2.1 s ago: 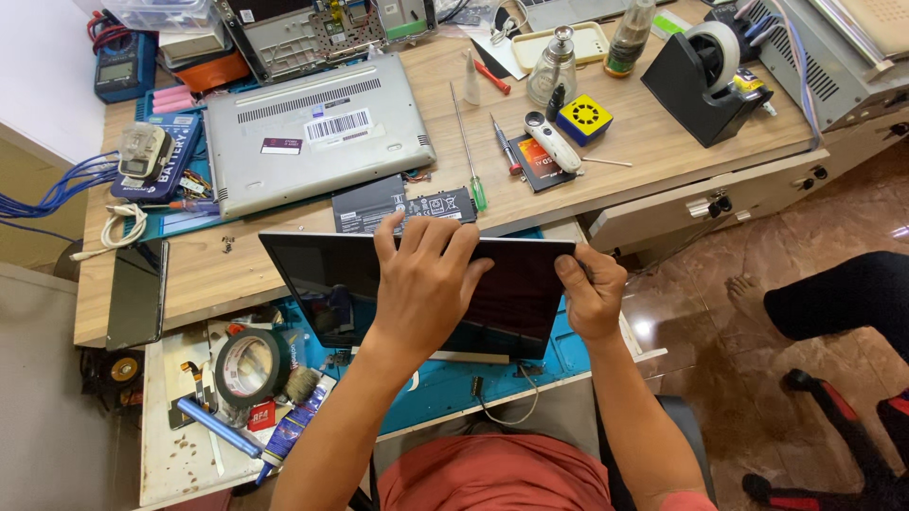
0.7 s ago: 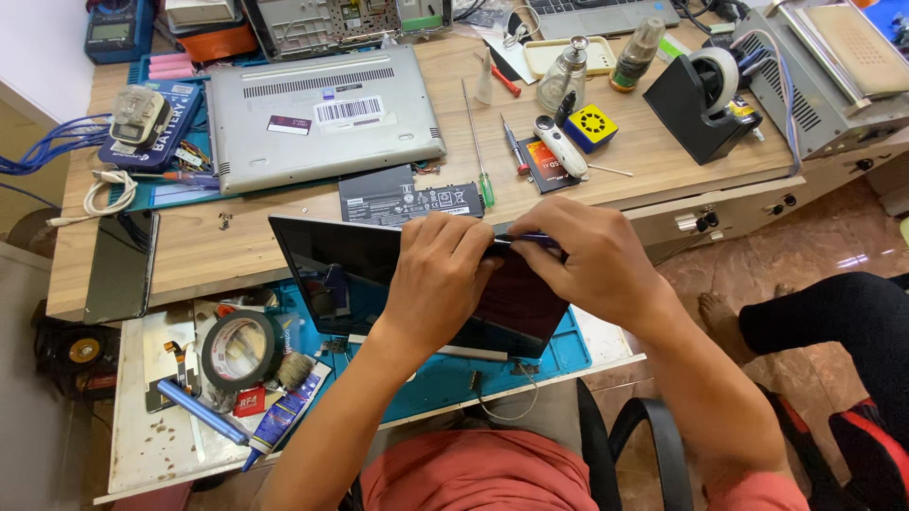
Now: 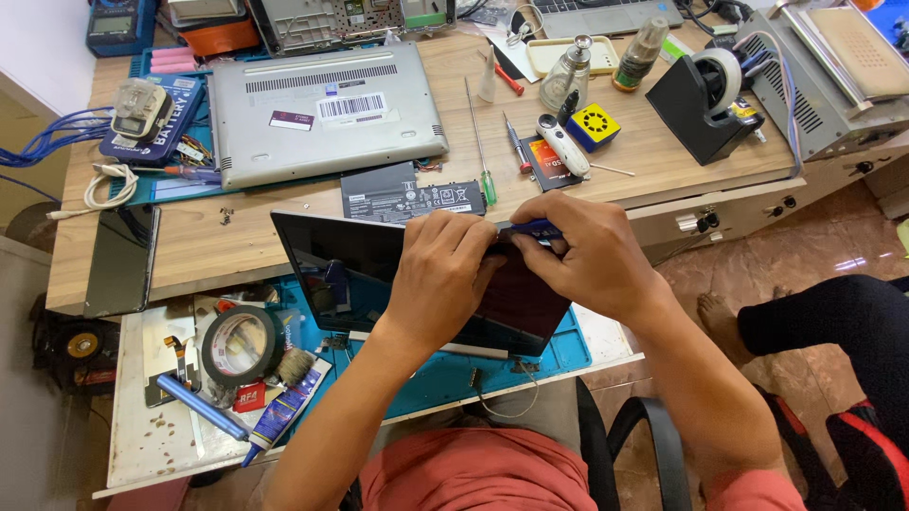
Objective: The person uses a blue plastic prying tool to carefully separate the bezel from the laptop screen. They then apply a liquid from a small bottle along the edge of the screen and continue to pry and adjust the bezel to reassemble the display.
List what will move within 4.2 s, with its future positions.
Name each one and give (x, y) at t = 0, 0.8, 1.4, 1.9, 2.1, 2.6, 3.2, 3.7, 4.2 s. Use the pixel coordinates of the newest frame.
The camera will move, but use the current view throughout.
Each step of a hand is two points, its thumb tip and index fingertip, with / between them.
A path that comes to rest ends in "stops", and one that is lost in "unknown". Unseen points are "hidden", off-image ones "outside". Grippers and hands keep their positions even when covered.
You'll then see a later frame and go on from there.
laptop screen assembly: (430, 285) (431, 286) (432, 283) (426, 283) (427, 284) (427, 286) (429, 282) (422, 272) (415, 268)
blue prying tool: (531, 229) (520, 218) (514, 202) (491, 240) (493, 245) (520, 217) (522, 207) (495, 240) (492, 245)
left hand: (495, 257)/(493, 239) (498, 256)/(485, 240) (489, 249)/(475, 242) (485, 259)/(477, 240) (484, 257)/(477, 243) (490, 257)/(479, 242) stops
right hand: (520, 237)/(510, 218) (503, 232)/(496, 207) (498, 222)/(494, 199) (499, 252)/(507, 256) (496, 271)/(500, 263) (501, 230)/(497, 205) (502, 227)/(502, 199) (496, 253)/(496, 249) (496, 265)/(494, 266)

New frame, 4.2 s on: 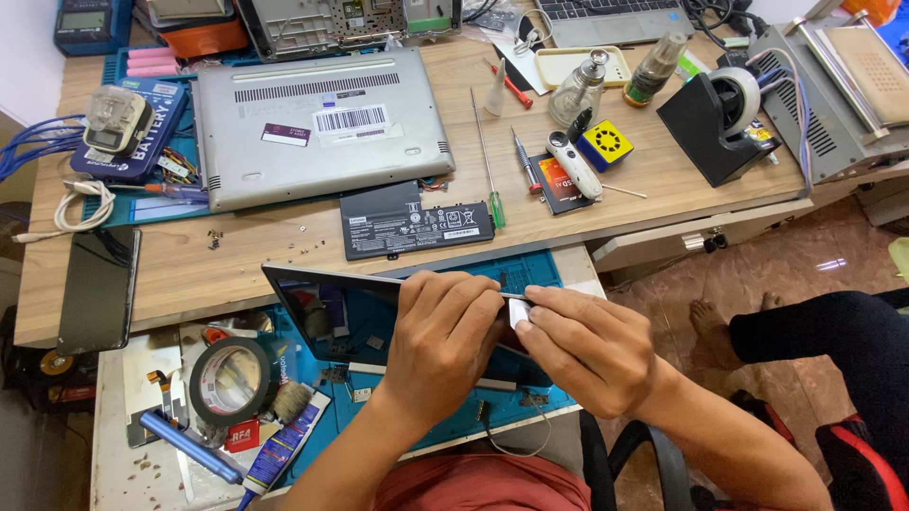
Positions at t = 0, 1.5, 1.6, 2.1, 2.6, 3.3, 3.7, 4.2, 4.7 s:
laptop screen assembly: (430, 329) (433, 331) (435, 330) (441, 334) (441, 338) (446, 344) (452, 364) (465, 370) (461, 372)
blue prying tool: (520, 311) (552, 270) (551, 266) (551, 262) (551, 269) (617, 224) (546, 189) (513, 185) (526, 202)
left hand: (504, 307)/(506, 300) (513, 308)/(504, 307) (512, 305)/(503, 306) (511, 310)/(505, 300) (512, 310)/(510, 301) (509, 315)/(510, 308) (533, 345)/(510, 341) (549, 353)/(515, 346) (517, 343)/(513, 336)
right hand: (525, 335)/(521, 334) (517, 289)/(513, 284) (517, 288)/(514, 285) (516, 287)/(519, 280) (520, 288)/(515, 271) (567, 237)/(564, 216) (539, 193)/(530, 178) (511, 189)/(512, 159) (591, 347)/(532, 348)

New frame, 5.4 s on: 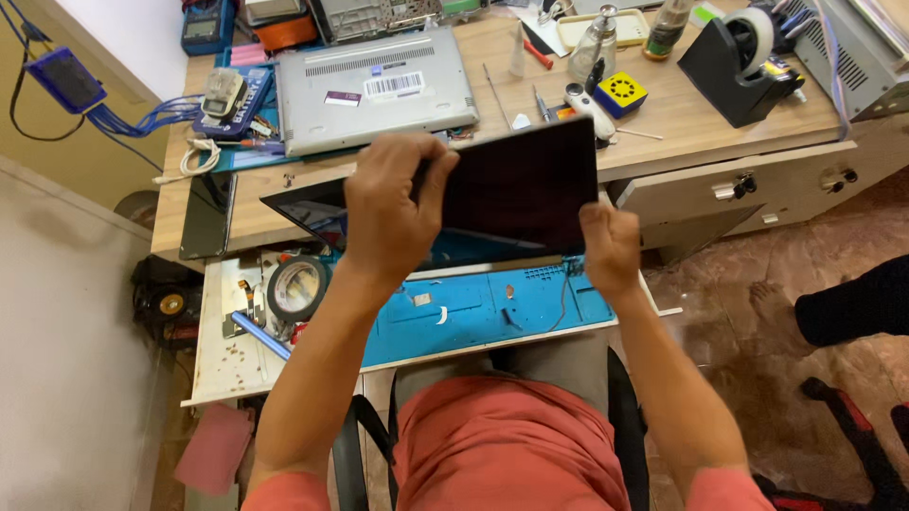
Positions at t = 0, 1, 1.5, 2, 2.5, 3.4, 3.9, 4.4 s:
laptop screen assembly: (454, 206) (442, 191) stops
left hand: (457, 152)/(449, 158) (353, 203)/(350, 201) (355, 207)/(350, 203) (354, 206)/(350, 202) (354, 211)/(349, 204) (355, 228)/(349, 213) (354, 225)/(346, 210) (357, 219)/(348, 207)
right hand: (596, 206)/(587, 249) (430, 101)/(463, 101) (614, 28)/(552, 17) (578, 217)/(524, 223) (563, 209)/(519, 225) (560, 212)/(521, 214) (561, 214)/(522, 236) (558, 205)/(519, 228)

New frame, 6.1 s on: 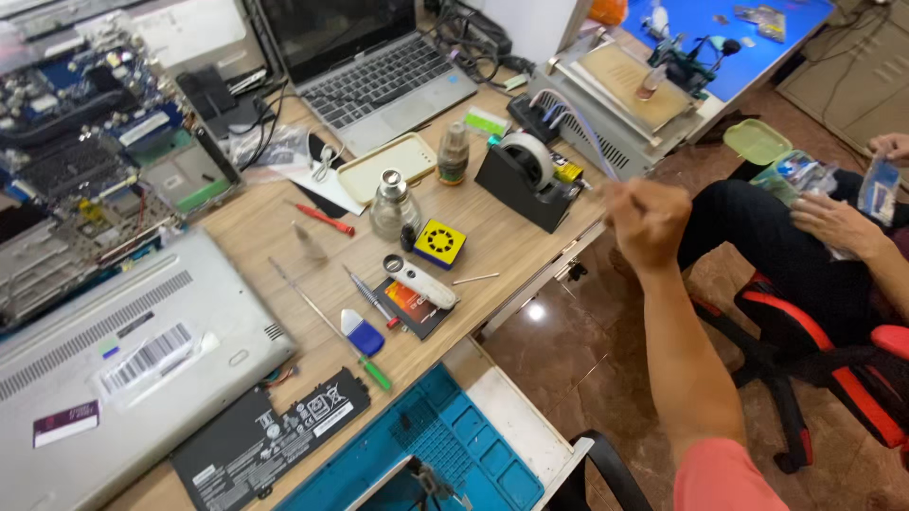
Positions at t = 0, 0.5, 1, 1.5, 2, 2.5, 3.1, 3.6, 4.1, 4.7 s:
laptop screen assembly: hidden hidden outside (291, 499) outside outside outside outside outside outside
small clear needle-tip bottle: (650, 84) (662, 74) (625, 124) (448, 496) outside outside outside outside outside outside
right hand: (611, 180)/(600, 208) (631, 89)/(673, 71) (603, 127)/(625, 115) (479, 468)/(459, 428) outside outside outside outside outside outside

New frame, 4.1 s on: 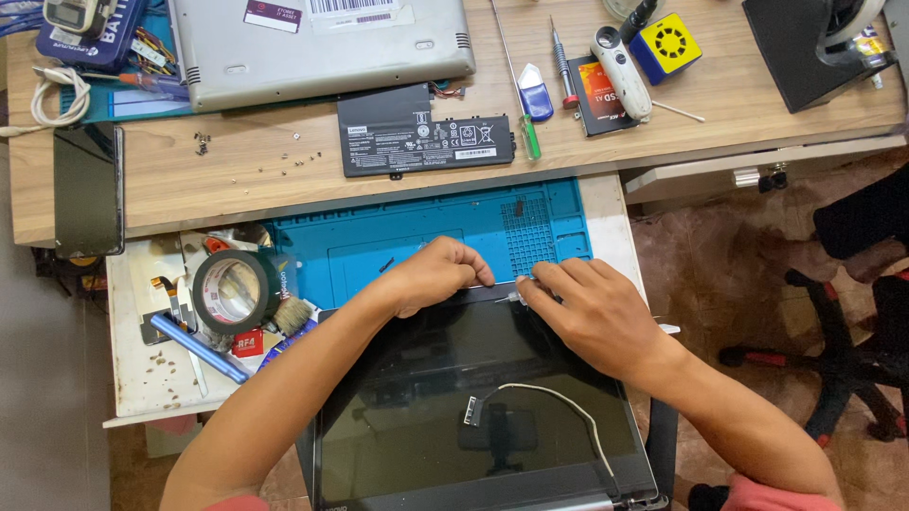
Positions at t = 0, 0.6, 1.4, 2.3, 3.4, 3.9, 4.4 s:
laptop screen assembly: (476, 402) (474, 408) (464, 401) (453, 400) (452, 407) stops
small clear needle-tip bottle: (525, 294) (524, 303) (557, 237) (550, 233) stops
left hand: (462, 277)/(491, 282) (457, 283)/(489, 288) (448, 281)/(468, 289) (463, 274)/(459, 292) (464, 274)/(459, 293) stops
right hand: (539, 288)/(531, 286) (544, 299)/(533, 297) (554, 246)/(554, 221) (573, 252)/(572, 200) (493, 285)/(483, 286) (489, 282)/(483, 290) (493, 282)/(490, 297)

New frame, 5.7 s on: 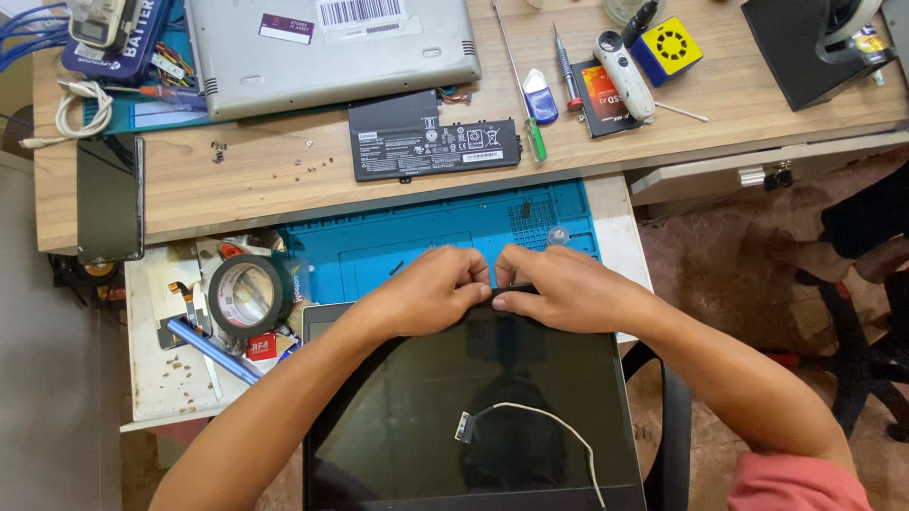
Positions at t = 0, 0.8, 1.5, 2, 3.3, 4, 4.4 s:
laptop screen assembly: (470, 409) (453, 282) (472, 307) (473, 304) (471, 304) (474, 312) (477, 312)
left hand: (480, 288)/(481, 298) (466, 245)/(488, 252) (498, 264)/(510, 282) (501, 267)/(515, 282) (497, 274)/(508, 276) (516, 290)/(521, 283) (515, 283)/(518, 272)
right hand: (508, 294)/(505, 291) (530, 222)/(545, 232) (538, 263)/(551, 269) (560, 264)/(547, 271) (507, 264)/(535, 269) (518, 270)/(539, 279) (540, 256)/(542, 277)

